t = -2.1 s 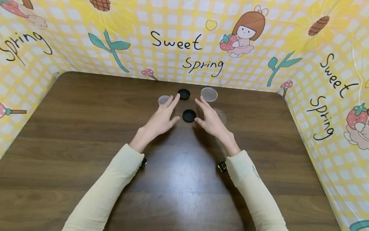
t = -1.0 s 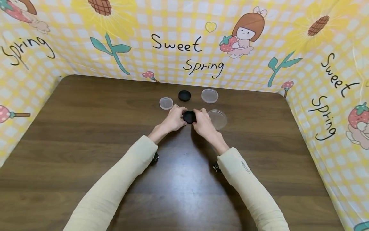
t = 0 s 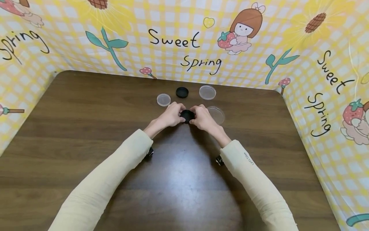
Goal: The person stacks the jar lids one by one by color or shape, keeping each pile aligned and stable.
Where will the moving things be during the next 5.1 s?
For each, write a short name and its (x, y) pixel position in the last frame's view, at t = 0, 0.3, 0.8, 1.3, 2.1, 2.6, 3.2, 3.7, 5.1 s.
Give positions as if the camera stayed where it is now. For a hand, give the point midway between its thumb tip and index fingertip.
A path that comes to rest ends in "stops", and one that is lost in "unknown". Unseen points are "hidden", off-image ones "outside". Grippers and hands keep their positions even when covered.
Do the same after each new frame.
black round lid: (187, 116) (187, 119) (184, 130) (184, 134) stops
left hand: (179, 115) (180, 118) (176, 129) (175, 134) (176, 134) (176, 134) (174, 128) (173, 110) (175, 91)
right hand: (184, 116) (185, 119) (182, 131) (182, 135) (181, 135) (182, 135) (182, 129) (184, 117) (182, 93)

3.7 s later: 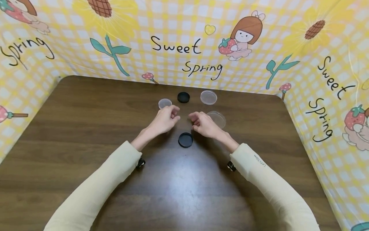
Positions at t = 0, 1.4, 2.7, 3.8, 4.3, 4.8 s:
black round lid: (183, 97) (184, 97) (185, 96) (187, 96) (187, 100) (187, 107)
left hand: (174, 114) (176, 95) (178, 95) (179, 97) (179, 100) (181, 106)
right hand: (185, 121) (183, 98) (182, 95) (184, 97) (184, 101) (184, 107)

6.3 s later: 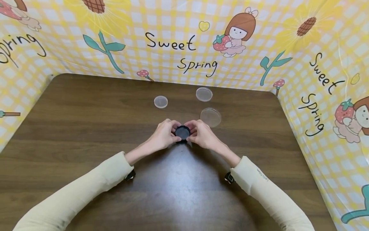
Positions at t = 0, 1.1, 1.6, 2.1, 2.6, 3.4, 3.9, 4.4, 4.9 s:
left hand: (175, 133) (174, 135) (174, 134) (175, 134) (174, 133) (176, 125) (182, 117) (194, 115) (197, 115)
right hand: (180, 133) (180, 135) (180, 135) (180, 135) (180, 134) (186, 130) (200, 124) (211, 119) (210, 117)

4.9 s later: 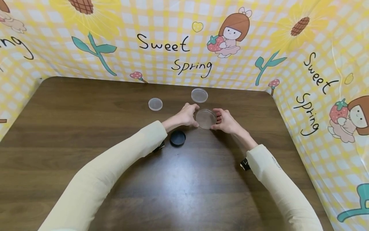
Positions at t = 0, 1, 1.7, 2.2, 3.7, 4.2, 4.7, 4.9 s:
large clear lid: (206, 119) (203, 118) (194, 114) (183, 112) (175, 111) stops
left hand: (192, 117) (192, 116) (183, 113) (172, 112) (165, 111) stops
right hand: (206, 118) (203, 118) (194, 114) (184, 112) (177, 111) stops

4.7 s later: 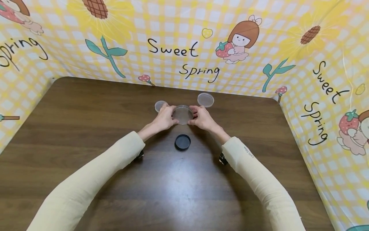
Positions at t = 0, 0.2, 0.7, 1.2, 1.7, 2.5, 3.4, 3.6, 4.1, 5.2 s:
left hand: (172, 115) (172, 115) (171, 114) (171, 110) (173, 103) (192, 101) (197, 99) stops
right hand: (183, 114) (183, 115) (183, 115) (187, 115) (197, 112) (204, 102) (203, 100) stops

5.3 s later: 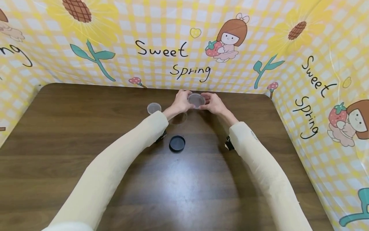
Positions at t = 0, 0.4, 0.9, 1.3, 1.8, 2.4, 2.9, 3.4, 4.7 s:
medium frosted lid: (197, 100) (194, 102) (189, 104) (185, 106) (179, 108) (176, 112) stops
left hand: (187, 100) (185, 102) (180, 104) (176, 106) (170, 109) (167, 112) (167, 113) stops
right hand: (193, 101) (191, 102) (187, 105) (183, 107) (178, 110) (175, 113) stops

